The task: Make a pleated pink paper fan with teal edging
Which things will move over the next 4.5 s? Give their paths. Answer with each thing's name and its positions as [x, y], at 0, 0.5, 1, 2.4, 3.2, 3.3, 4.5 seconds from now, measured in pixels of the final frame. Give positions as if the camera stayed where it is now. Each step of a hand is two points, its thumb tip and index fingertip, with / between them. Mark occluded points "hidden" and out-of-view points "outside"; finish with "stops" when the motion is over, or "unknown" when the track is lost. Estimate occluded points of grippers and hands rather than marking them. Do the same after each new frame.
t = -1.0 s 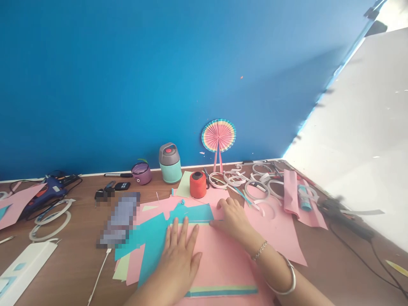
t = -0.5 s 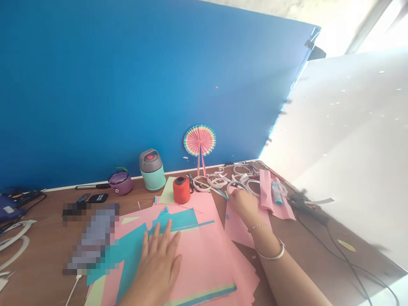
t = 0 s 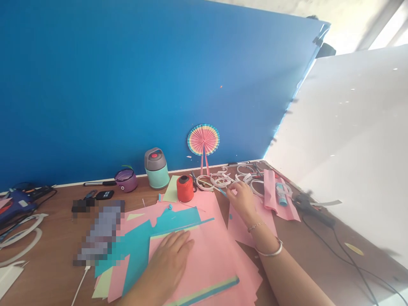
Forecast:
pink paper sheet with teal and green edging: [194, 258] [188, 262] stops
left hand: [179, 256]/[194, 244] [183, 253]/[189, 251] [178, 254]/[192, 239] [187, 250]/[195, 231] stops
right hand: [232, 191]/[231, 195] [206, 225]/[204, 227] [203, 219]/[203, 224] [204, 221]/[200, 225] [213, 222]/[205, 222] [213, 223]/[206, 222] [217, 223]/[210, 223]

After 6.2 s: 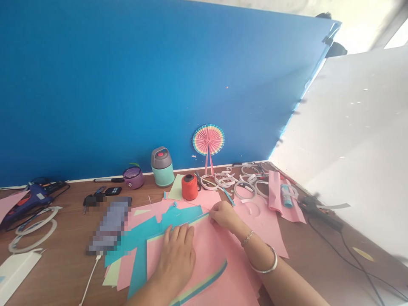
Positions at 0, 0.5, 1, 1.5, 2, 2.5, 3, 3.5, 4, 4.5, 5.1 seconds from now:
pink paper sheet with teal and green edging: [191, 253] [184, 254] [183, 243] [182, 223] [188, 247] [199, 259] [204, 266] stops
left hand: [189, 244]/[195, 230] [184, 238]/[194, 230] [166, 221]/[174, 209] [156, 209]/[156, 204] [162, 217]/[164, 210] [171, 239]/[176, 243] [175, 228]/[174, 208] [177, 232]/[175, 212] [177, 232]/[175, 212] [177, 232]/[175, 212] [177, 231]/[177, 214]
right hand: [214, 216]/[212, 222] [227, 195]/[222, 194] [208, 210]/[202, 205] [212, 202]/[211, 200] [219, 197]/[214, 196] [211, 203]/[216, 214] [208, 210]/[204, 202] [208, 212]/[203, 202] [207, 212]/[203, 203] [207, 212]/[203, 202] [226, 195]/[233, 188]

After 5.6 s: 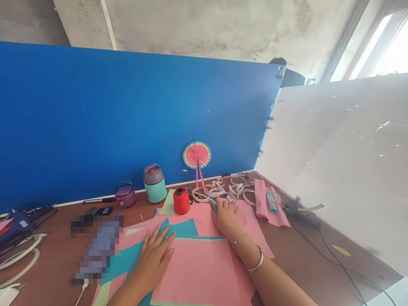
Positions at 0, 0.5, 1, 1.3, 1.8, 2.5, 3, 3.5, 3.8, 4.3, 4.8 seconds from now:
pink paper sheet with teal and green edging: [196, 270] [196, 270] [196, 270] [196, 270] [196, 270] [196, 270] [191, 256] [191, 252] [190, 259] [185, 263] [185, 263]
white marker pen: hidden hidden hidden hidden hidden hidden hidden [226, 181] [220, 170] [176, 220] [182, 225]
right hand: [214, 210]/[218, 202] [215, 208]/[218, 203] [208, 211]/[206, 203] [205, 216]/[205, 207] [212, 211]/[211, 208] [213, 207]/[216, 200] [223, 192]/[224, 192] [226, 188]/[229, 183] [217, 178]/[217, 184] [166, 227]/[160, 220] [166, 233]/[163, 242]

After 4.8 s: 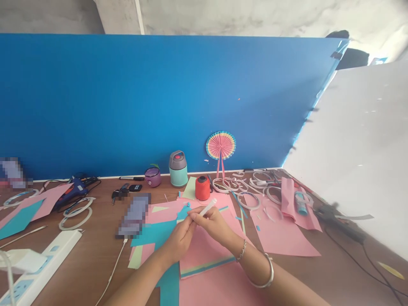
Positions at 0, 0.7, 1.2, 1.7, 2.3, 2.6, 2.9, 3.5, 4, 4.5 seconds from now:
pink paper sheet with teal and green edging: [207, 242] [207, 242] [217, 231] stops
white marker pen: [206, 209] [217, 203] [224, 199] [209, 205] [211, 202] [206, 206] stops
left hand: [199, 221]/[206, 210] [186, 213]/[187, 207] [194, 235]/[203, 239] [193, 230]/[197, 236] [193, 226]/[196, 230] [191, 229]/[193, 233] [189, 230]/[193, 234] [190, 230]/[193, 233] [190, 229]/[193, 232] [192, 231]/[198, 225]
right hand: [192, 213]/[188, 220] [209, 198]/[202, 206] [214, 197]/[211, 202] [200, 206]/[201, 209] [202, 202]/[203, 204] [199, 207]/[199, 209] [198, 210]/[198, 211] [200, 210]/[200, 210] stops

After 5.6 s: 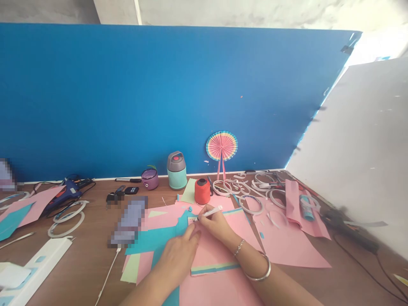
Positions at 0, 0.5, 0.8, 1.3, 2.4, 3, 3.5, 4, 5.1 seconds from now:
white marker pen: [209, 213] [210, 213] [210, 212] [209, 212] [211, 212] [213, 212] [216, 208] [212, 213] [211, 212]
left hand: [186, 246]/[198, 234] [192, 242]/[200, 234] [192, 242]/[199, 235] [192, 242]/[199, 235] [192, 242]/[199, 234] [192, 242]/[199, 234] [189, 243]/[197, 240] [195, 242]/[201, 239] [195, 242]/[200, 240]
right hand: [201, 218]/[201, 218] [202, 216]/[203, 217] [202, 216]/[203, 217] [202, 218]/[203, 218] [204, 217]/[205, 217] [206, 216]/[207, 217] [208, 213]/[210, 214] [204, 219]/[204, 219] [203, 219]/[204, 219]

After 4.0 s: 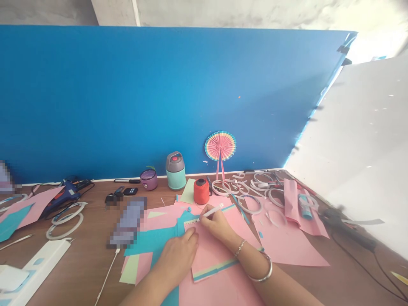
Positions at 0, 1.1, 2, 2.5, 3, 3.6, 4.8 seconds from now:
white marker pen: [211, 212] [209, 212] [209, 212] [211, 212] [214, 210] [214, 210] [218, 206]
left hand: [194, 242]/[200, 239] [194, 242]/[199, 240] [194, 242]/[199, 241] [195, 242]/[198, 239] [195, 242]/[199, 240] [194, 242]/[199, 240] [190, 239]/[192, 246]
right hand: [203, 219]/[203, 219] [202, 219]/[203, 219] [203, 219]/[203, 219] [204, 219]/[205, 219] [206, 217]/[207, 217] [207, 218]/[208, 218] [211, 212]/[212, 214]

